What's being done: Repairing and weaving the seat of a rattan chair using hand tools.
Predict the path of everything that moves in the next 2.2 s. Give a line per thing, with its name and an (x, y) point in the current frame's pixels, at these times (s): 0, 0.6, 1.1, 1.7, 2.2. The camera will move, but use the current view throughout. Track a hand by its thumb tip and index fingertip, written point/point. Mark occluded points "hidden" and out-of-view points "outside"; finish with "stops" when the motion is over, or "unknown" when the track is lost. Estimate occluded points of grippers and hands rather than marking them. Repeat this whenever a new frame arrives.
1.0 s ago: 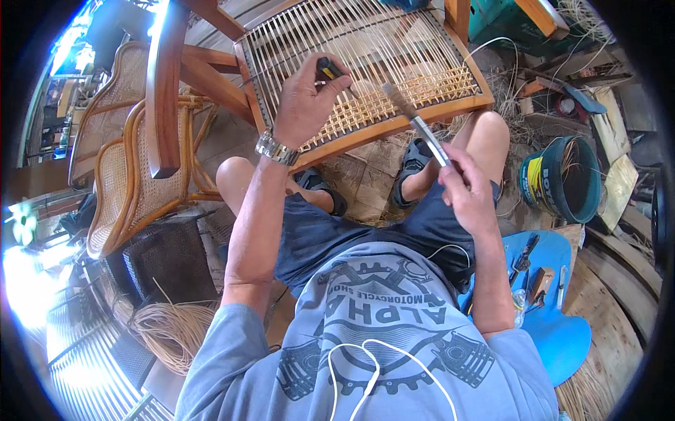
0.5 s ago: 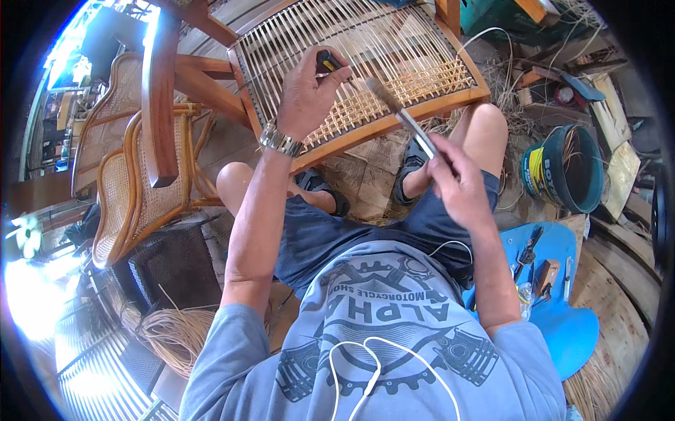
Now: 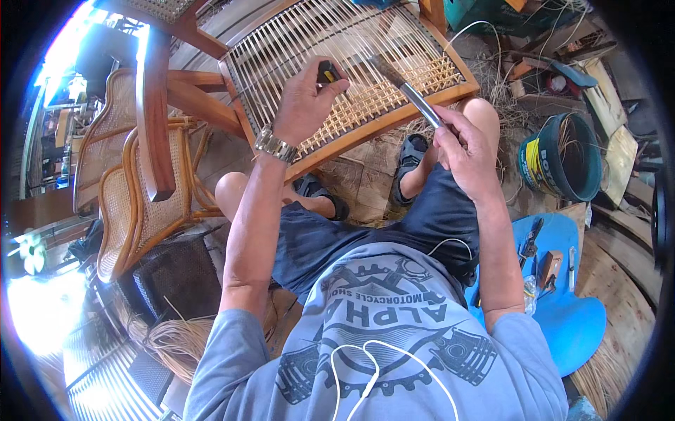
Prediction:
metal-handled hammer: (418, 101) (409, 127) (392, 124) (410, 114) (401, 140)
right hand: (436, 132)/(428, 115) (436, 155)/(428, 137) (427, 151)/(419, 132) (434, 148)/(424, 129) (428, 174)/(418, 156)

